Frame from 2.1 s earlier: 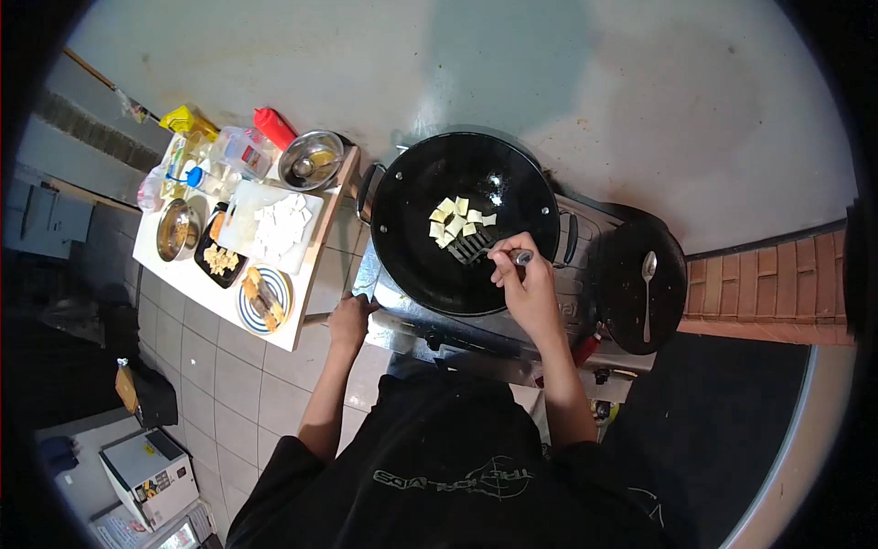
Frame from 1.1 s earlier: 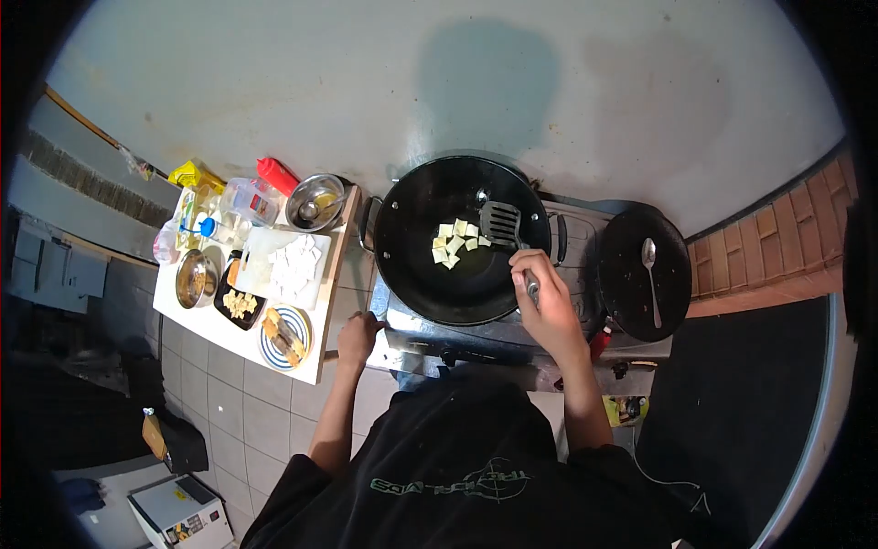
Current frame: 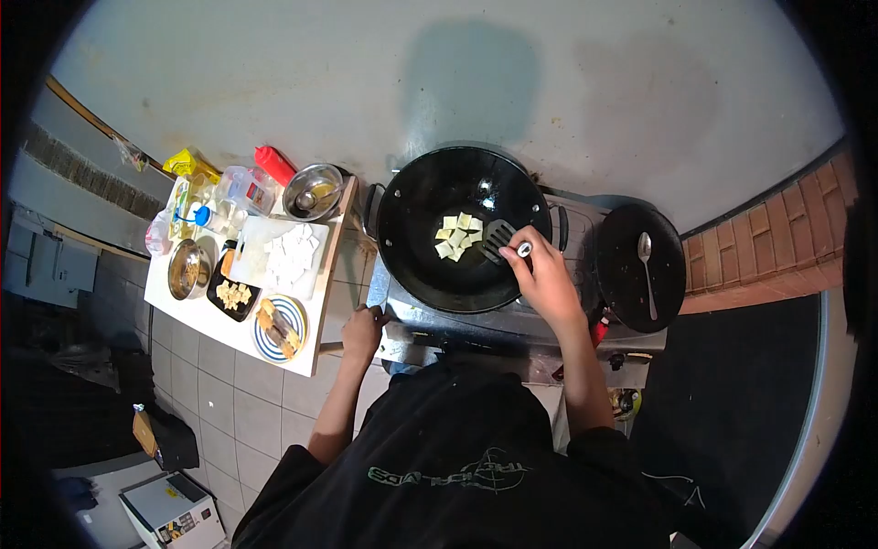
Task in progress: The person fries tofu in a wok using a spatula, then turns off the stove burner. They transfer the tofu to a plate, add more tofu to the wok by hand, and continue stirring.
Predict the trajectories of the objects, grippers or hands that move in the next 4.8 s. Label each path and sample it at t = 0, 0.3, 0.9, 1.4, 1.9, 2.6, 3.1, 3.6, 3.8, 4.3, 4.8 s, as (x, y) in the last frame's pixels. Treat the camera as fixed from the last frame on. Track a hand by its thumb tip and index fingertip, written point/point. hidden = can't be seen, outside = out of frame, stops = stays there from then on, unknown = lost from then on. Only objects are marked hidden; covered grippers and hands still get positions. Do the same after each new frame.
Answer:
slotted spatula: (506, 246) (495, 254) (487, 257) (478, 247) (468, 234) (495, 219) (504, 223) (472, 240) (473, 238) (473, 247) (481, 238)
batch of pale yellow tofu pieces: (458, 236) (458, 236) (459, 233) (452, 221) (441, 220) (440, 229) (440, 229) (435, 234) stops
right hand: (505, 247)/(519, 242) (505, 240)/(517, 243) (503, 226)/(509, 250) (493, 231)/(494, 254) (466, 263)/(473, 265) (496, 247)/(502, 251) (506, 237)/(513, 245) (488, 245)/(486, 260) (483, 259)/(484, 268) (476, 287)/(482, 290) (489, 254)/(500, 253)

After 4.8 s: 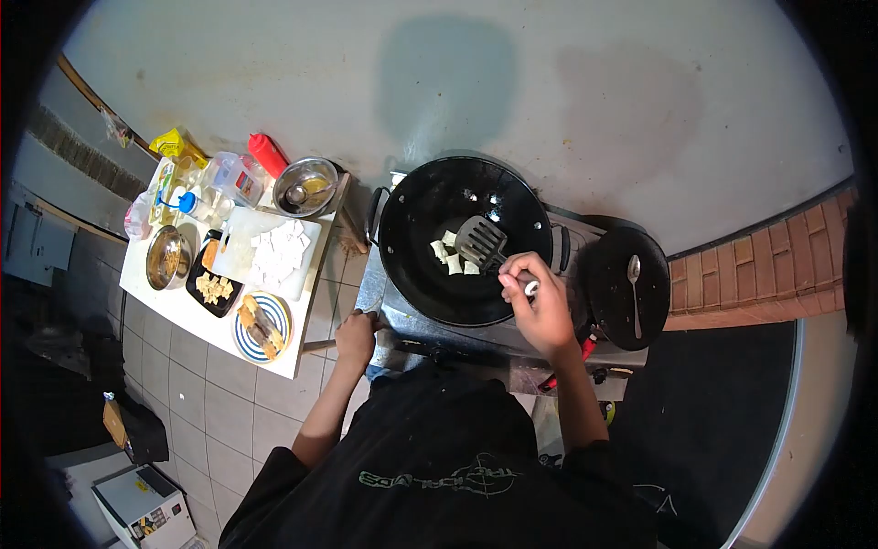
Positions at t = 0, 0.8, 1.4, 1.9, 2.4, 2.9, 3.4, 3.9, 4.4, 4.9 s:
slotted spatula: (497, 257) (477, 254) (497, 255) (474, 261) (487, 246) (492, 252) (526, 242) (494, 251) (496, 246) (503, 238)
right hand: (504, 273)/(514, 273) (484, 270)/(493, 269) (505, 269)/(513, 269) (483, 278)/(492, 274) (492, 265)/(502, 261) (494, 269)/(505, 266) (531, 250)/(539, 251) (513, 245)/(515, 255) (505, 261)/(510, 269) (509, 268)/(518, 271)

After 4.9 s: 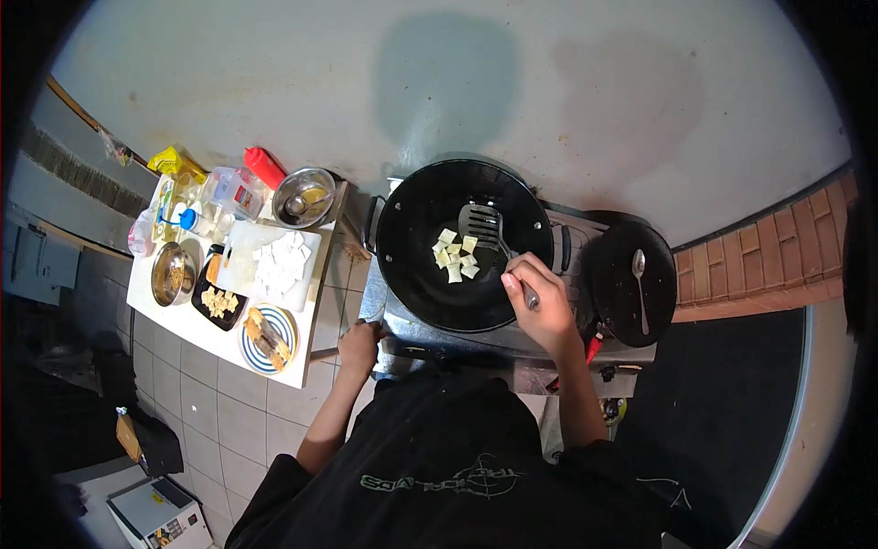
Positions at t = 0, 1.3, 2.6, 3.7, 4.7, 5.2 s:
slotted spatula: (498, 243) (478, 240) (475, 252) (476, 263) (479, 282) (488, 270)
right hand: (506, 273)/(515, 276) (495, 250)/(496, 264) (495, 263)/(496, 275) (489, 282)/(493, 289) (511, 297)/(508, 312) (509, 288)/(511, 299)

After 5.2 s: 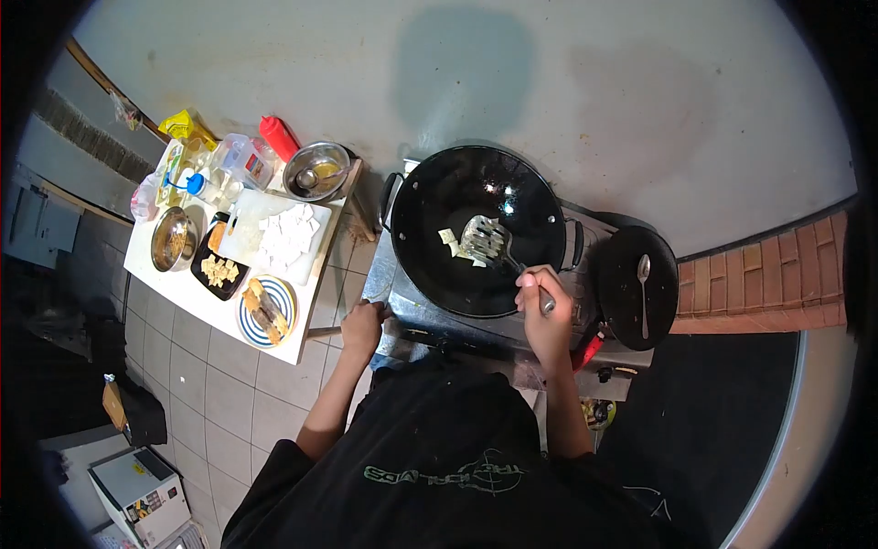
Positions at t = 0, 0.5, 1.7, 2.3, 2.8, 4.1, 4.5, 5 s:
slotted spatula: (505, 255) (496, 252) (496, 252) (502, 248) (536, 239) (519, 256) (523, 253) (524, 249)
batch of pale yellow tofu pieces: (468, 243) (466, 240) (468, 239) (473, 241) (480, 242) (475, 240) (489, 243) (486, 243)
right hand: (524, 274)/(525, 286) (508, 265)/(510, 278) (507, 277)/(512, 284) (508, 270)/(514, 276) (544, 242)/(555, 244) (525, 275)/(533, 274) (528, 272)/(536, 269) (537, 273)/(542, 273)

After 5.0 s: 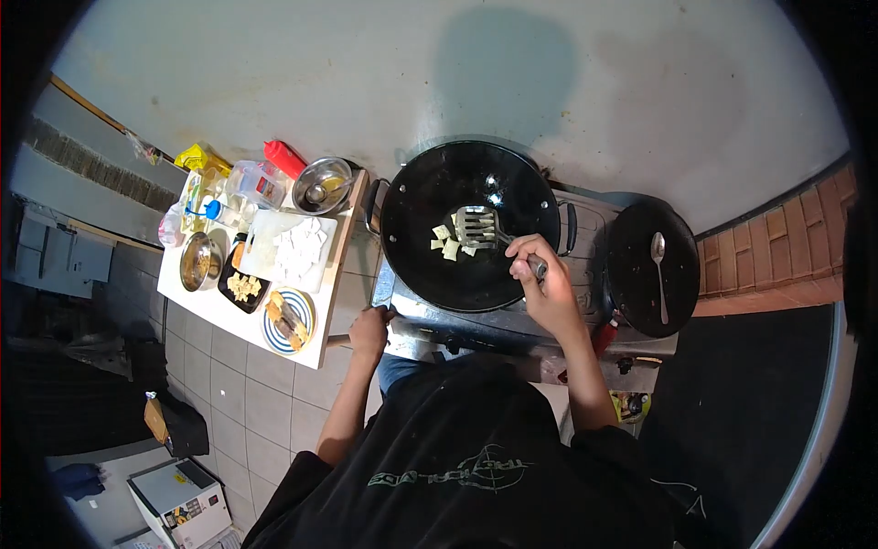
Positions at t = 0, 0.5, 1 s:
slotted spatula: (498, 237) (481, 228) (485, 249)
right hand: (514, 261)/(520, 261) (490, 250)/(497, 247) (500, 274)/(508, 270)

